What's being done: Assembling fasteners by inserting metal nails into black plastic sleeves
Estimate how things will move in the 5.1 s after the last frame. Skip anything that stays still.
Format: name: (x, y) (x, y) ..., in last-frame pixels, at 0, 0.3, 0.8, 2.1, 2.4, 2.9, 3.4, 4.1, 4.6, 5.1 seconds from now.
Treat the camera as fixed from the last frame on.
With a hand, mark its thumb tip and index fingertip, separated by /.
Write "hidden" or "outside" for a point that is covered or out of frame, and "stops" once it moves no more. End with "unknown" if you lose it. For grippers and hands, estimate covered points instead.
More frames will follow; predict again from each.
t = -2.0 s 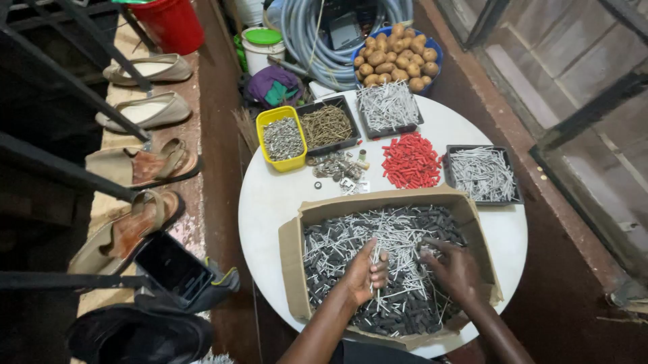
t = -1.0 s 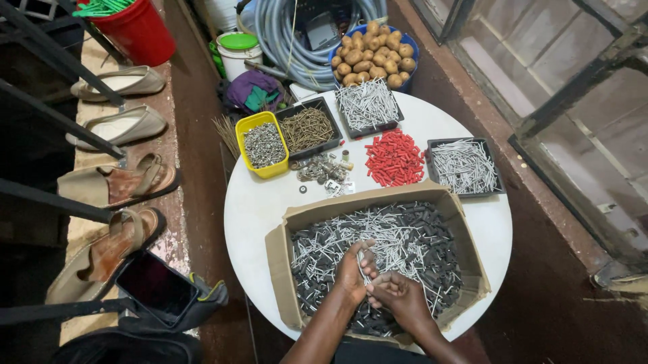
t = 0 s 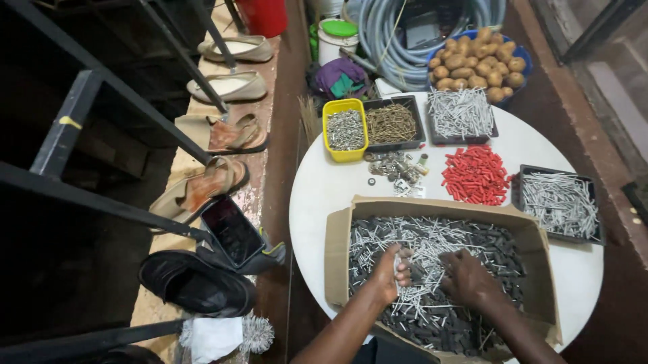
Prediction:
bunch of silver nails: (398, 266) (403, 266) (403, 268) (403, 261) (399, 262) (413, 270) (416, 276) (426, 266) (422, 270) (435, 276)
left hand: (400, 244)/(412, 253) (403, 245)/(420, 254) (406, 247)/(419, 256) (407, 244)/(414, 239) (396, 234)/(417, 248) (396, 233)/(421, 257) (411, 251)/(431, 258) (416, 240)/(426, 248) (425, 257)/(425, 260) (435, 241)/(432, 248)
right hand: (442, 280)/(440, 257) (447, 274)/(441, 256) (445, 252)/(445, 268) (477, 254)/(474, 238) (481, 250)/(477, 254) (481, 245)/(480, 257) (448, 260)/(448, 261) (425, 275)/(432, 255) (413, 280)/(412, 264) (430, 278)/(427, 263)

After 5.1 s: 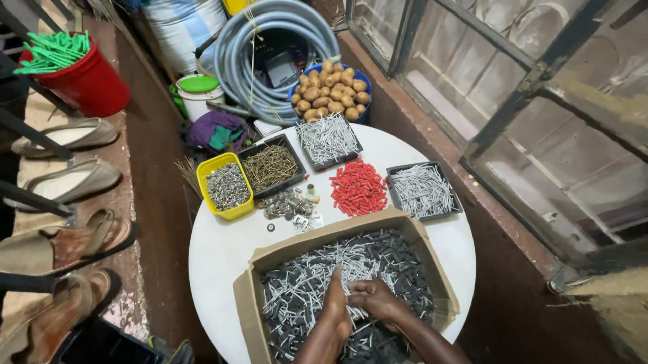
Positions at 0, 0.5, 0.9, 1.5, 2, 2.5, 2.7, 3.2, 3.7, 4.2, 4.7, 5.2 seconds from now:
bunch of silver nails: (351, 296) (405, 236) (433, 182) hidden hidden hidden hidden hidden hidden hidden hidden hidden
bunch of silver nails: hidden hidden hidden hidden hidden hidden hidden hidden (321, 306) (313, 316) (340, 321) (346, 318)
left hand: (337, 266)/(341, 270) (314, 259)/(344, 264) (317, 267)/(334, 274) (331, 273)/(332, 275) (342, 292)/(334, 277) (330, 289)/(329, 278) (329, 293)/(325, 270) (328, 285)/(318, 269) (319, 276)/(326, 275) (318, 289)/(327, 282) (336, 289)/(352, 295) (334, 284)/(354, 288)
right hand: (348, 300)/(343, 286) (406, 232)/(402, 221) (436, 185)/(440, 178) (442, 190)/(441, 185) (359, 261)/(359, 249) (368, 260)/(362, 256) (362, 255)/(361, 253) (364, 261)/(363, 263) (373, 279)/(369, 273) (378, 311)/(378, 294) (380, 286)/(380, 285) (362, 279)/(358, 273)

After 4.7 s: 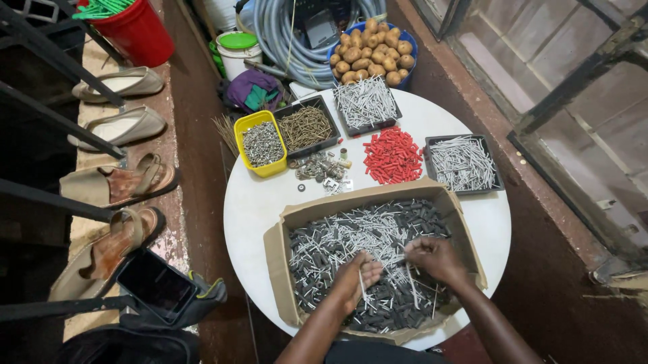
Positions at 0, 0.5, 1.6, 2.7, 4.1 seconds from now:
bunch of silver nails: (362, 282) (368, 281) (365, 311) (372, 294) (324, 270)
left hand: (361, 252)/(376, 259) (359, 248)/(378, 254) (378, 274)/(384, 281) (364, 265)/(378, 273) (320, 250)/(325, 257)
right hand: (405, 254)/(406, 253) (388, 245)/(385, 239) (371, 257)/(365, 259) (378, 284)/(368, 282) (368, 291)/(367, 286)

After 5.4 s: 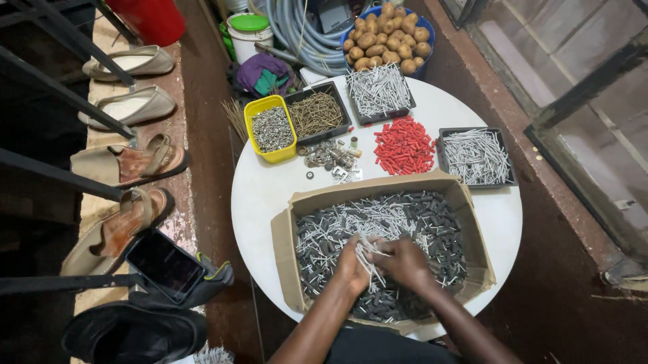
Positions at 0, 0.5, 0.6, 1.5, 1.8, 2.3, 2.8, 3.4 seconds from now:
bunch of silver nails: (369, 259) (359, 253) (355, 250) (369, 249) (369, 261) (371, 256) (426, 216) (476, 160)
left hand: (361, 234)/(377, 239) (348, 231)/(361, 232) (346, 229)/(354, 233) (359, 225)/(373, 234) (359, 240)/(376, 241) (362, 240)/(368, 245) (360, 230)/(379, 239) (343, 250)/(355, 261)
right hand: (369, 256)/(371, 253) (370, 267)/(358, 238) (376, 250)/(376, 238) (379, 241)/(383, 229) (365, 275)/(361, 251) (365, 264)/(364, 248) (431, 221)/(428, 210) (477, 160)/(481, 169)

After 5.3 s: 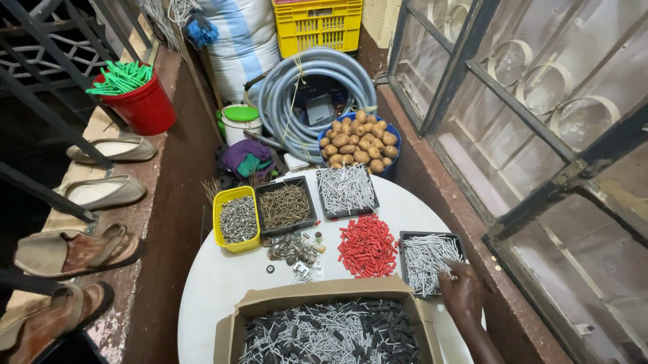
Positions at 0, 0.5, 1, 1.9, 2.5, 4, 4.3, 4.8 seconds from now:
cardboard box of nails and black sleeves: (329, 349) (329, 349) (329, 349) (329, 349) (329, 349) (329, 349) outside outside
right hand: (444, 271)/(443, 259) (394, 323)/(393, 308) outside/(357, 355) outside outside outside/(346, 360) outside/(442, 354) outside

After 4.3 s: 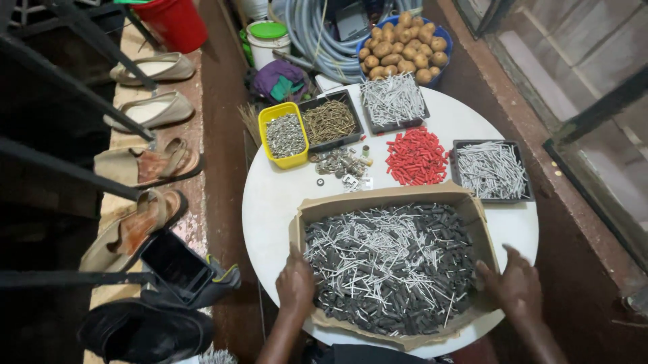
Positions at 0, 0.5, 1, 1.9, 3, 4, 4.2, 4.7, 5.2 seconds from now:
cardboard box of nails and black sleeves: (391, 266) (365, 263) (333, 257) (326, 259) (322, 242) (334, 243) (336, 253) (349, 271) (344, 267)
left hand: (302, 262)/(288, 243) (290, 213)/(291, 198) (298, 184)/(293, 176) (252, 282)/(231, 275) (275, 243)/(256, 228) (280, 251)/(260, 239) (286, 259)/(265, 245) (298, 268)/(273, 253) (309, 212)/(302, 200)
right hand: (476, 264)/(498, 252) (424, 330)/(441, 335) (341, 339)/(354, 312) (516, 334)/(518, 336) (389, 241)/(385, 210) (385, 229)/(388, 210) (394, 242)/(396, 221) (404, 259)/(406, 237) (332, 210)/(330, 205)

